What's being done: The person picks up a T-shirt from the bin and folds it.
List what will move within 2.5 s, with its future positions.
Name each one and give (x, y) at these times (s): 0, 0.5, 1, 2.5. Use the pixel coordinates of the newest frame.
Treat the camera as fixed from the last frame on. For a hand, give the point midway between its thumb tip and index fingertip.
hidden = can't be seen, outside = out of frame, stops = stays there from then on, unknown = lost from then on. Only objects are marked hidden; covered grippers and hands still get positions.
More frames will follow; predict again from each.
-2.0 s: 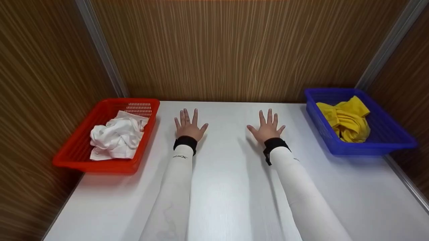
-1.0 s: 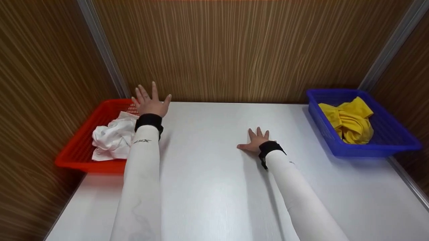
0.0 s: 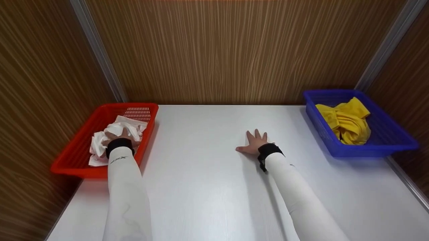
white T-shirt: (119, 133) (121, 135) (121, 129) (193, 89)
left hand: (135, 135) (127, 136) (121, 125) (187, 88)

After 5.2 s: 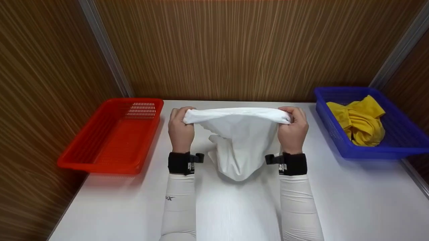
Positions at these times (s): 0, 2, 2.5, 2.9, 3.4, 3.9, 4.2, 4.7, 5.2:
white T-shirt: (239, 137) (238, 132) (243, 146) (247, 150) (248, 150) (249, 149) (250, 150) (250, 150) (246, 141)
right hand: (285, 111) (232, 144) (272, 131) (290, 135) (287, 139) (283, 139) (289, 179) (306, 195) (296, 143)

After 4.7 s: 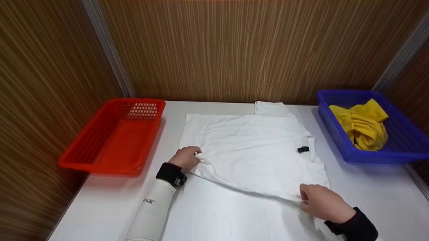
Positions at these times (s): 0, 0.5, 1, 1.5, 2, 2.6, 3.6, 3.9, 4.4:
white T-shirt: (251, 153) (247, 144) (248, 144) (247, 140) (248, 139) (248, 140) (249, 142) (248, 142) (246, 151)
left hand: (203, 156) (193, 139) (194, 137) (190, 131) (182, 143) (184, 148) (192, 139) (196, 146) (191, 152)
right hand: (308, 199) (298, 146) (310, 147) (299, 117) (322, 142) (321, 158) (312, 142) (294, 148) (297, 159)

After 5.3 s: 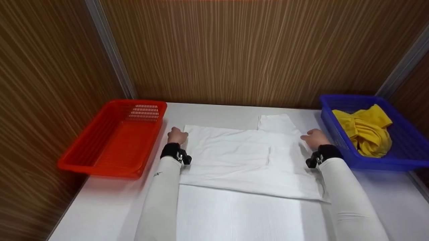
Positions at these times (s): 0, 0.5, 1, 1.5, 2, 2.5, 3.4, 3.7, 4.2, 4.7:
white T-shirt: (248, 161) (248, 160) (248, 152) (247, 164) (247, 164) (248, 164) (249, 165) (250, 166) (251, 165) (248, 156)
left hand: (185, 132) (191, 129) (189, 116) (184, 142) (185, 145) (183, 149) (187, 150) (186, 148) (199, 151) (201, 154)
right hand: (309, 133) (303, 132) (309, 123) (315, 159) (311, 146) (311, 153) (308, 153) (303, 153) (280, 166) (279, 161)

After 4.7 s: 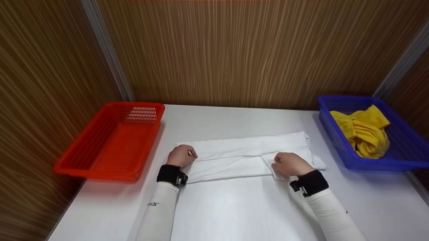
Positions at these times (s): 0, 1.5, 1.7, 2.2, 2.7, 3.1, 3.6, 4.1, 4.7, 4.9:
white T-shirt: (247, 158) (254, 155) (254, 155) (254, 152) (254, 149) (254, 149) (254, 152) (254, 159) stops
left hand: (199, 157) (256, 192) (255, 199) (253, 197) (251, 184) (248, 181) (254, 171) (254, 177) (243, 156) (244, 158)
right hand: (277, 162) (266, 136) (267, 145) (258, 181) (259, 190) (259, 187) (258, 194) (260, 194) (262, 146) (259, 147)

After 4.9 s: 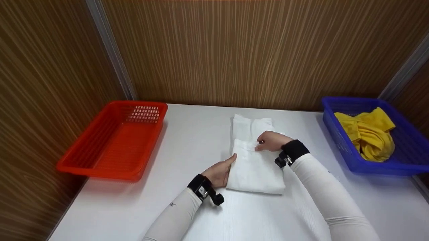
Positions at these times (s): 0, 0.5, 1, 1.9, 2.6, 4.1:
left hand: (246, 159) (243, 163) (240, 165) (234, 175) (232, 172) (255, 167)
right hand: (262, 148) (263, 146) (284, 173) (287, 192) (286, 184) (258, 190)

